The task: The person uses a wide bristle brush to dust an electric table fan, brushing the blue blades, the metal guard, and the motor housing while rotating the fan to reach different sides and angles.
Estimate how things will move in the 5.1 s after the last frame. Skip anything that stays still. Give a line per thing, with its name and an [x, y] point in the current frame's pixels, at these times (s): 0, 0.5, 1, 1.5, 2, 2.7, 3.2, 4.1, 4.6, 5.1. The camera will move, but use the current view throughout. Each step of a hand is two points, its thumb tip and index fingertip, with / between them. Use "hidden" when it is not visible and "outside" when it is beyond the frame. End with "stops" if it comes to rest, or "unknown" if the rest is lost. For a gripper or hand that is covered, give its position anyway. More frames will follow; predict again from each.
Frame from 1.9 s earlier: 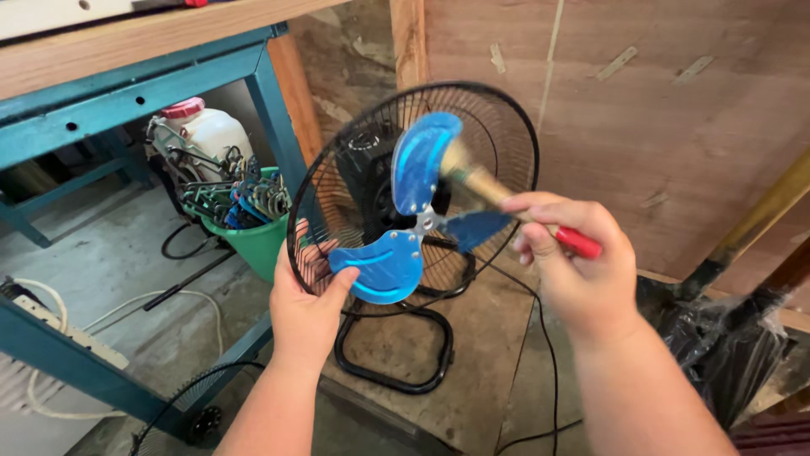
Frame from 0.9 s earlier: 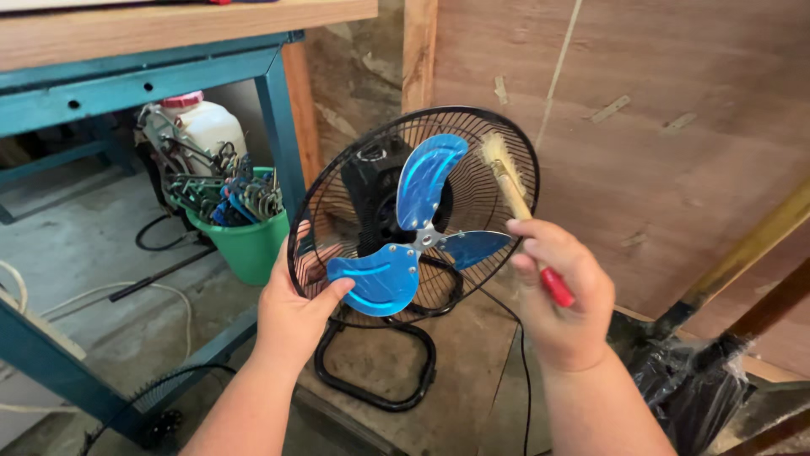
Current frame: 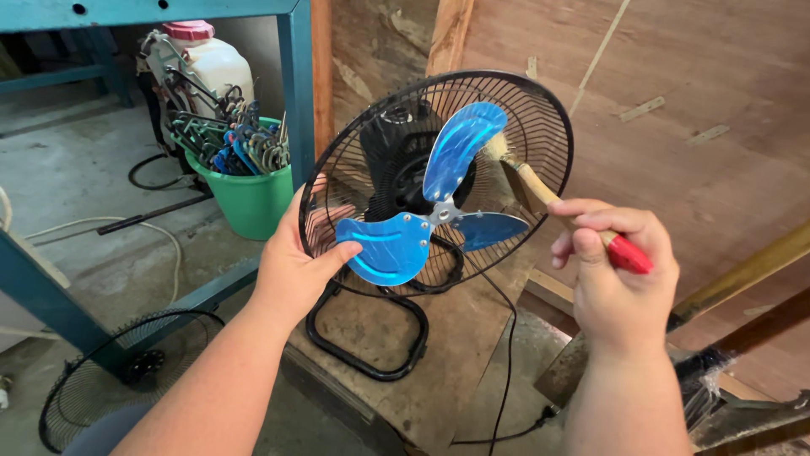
wide bristle brush with red-tipped wooden handle: [552, 200] [546, 211] [572, 202] [579, 202] [551, 202] [576, 188] [562, 187] [534, 201] [553, 186] [548, 195]
right hand: [585, 229]/[592, 231] [604, 219]/[613, 218] [624, 210]/[633, 215] [626, 211]/[638, 211] [600, 207]/[613, 199] [544, 226]/[573, 222] [530, 236]/[555, 224] [502, 240]/[533, 232] [586, 206]/[596, 200] [610, 186]/[615, 184]

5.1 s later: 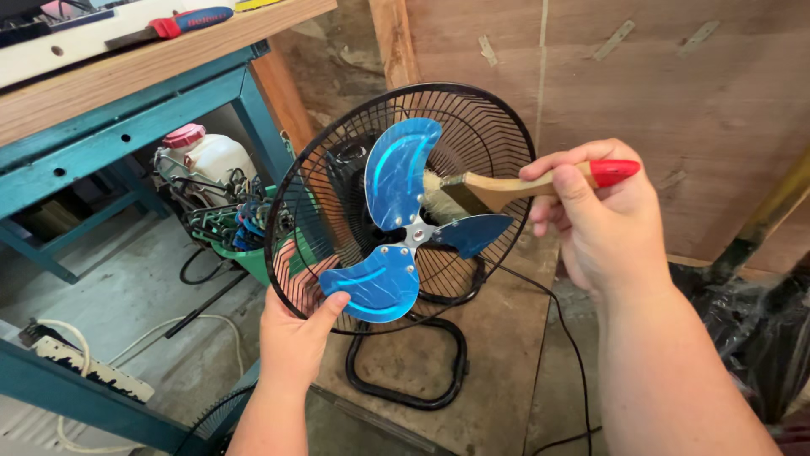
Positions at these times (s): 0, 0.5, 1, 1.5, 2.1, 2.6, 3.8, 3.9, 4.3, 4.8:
wide bristle brush with red-tipped wooden handle: [516, 190] [560, 166] [548, 171] [537, 183] [543, 179] [550, 177] [560, 172] [575, 164] [575, 169] [514, 197]
right hand: [578, 160]/[584, 155] [617, 141]/[629, 141] [616, 147]/[626, 150] [605, 148]/[611, 150] [610, 148]/[617, 156] [624, 153]/[636, 156] [634, 151]/[637, 158] [645, 148]/[645, 156] [644, 149]/[653, 156] [566, 195]/[583, 182]

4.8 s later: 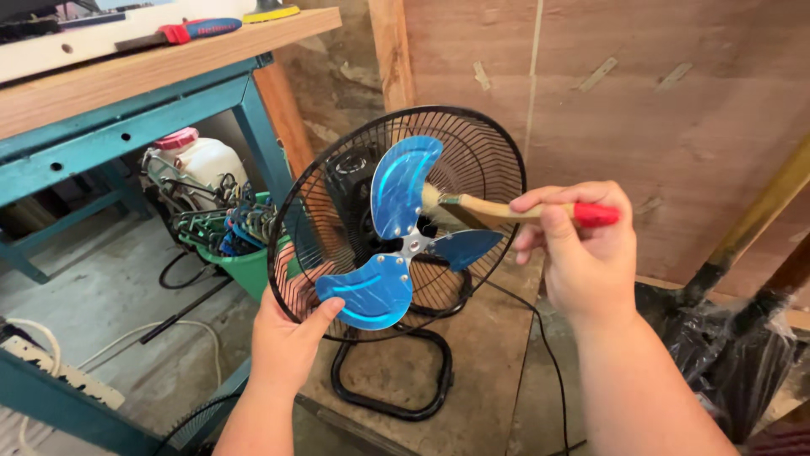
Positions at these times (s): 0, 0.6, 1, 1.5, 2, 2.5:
wide bristle brush with red-tipped wooden handle: [504, 210] [476, 222] [496, 199] [493, 208] [488, 218] [510, 202]
right hand: [551, 210]/[566, 198] [467, 270]/[493, 255] [498, 251]/[520, 234] [507, 240]/[507, 226] [514, 233]/[513, 223] [544, 206]/[547, 207]

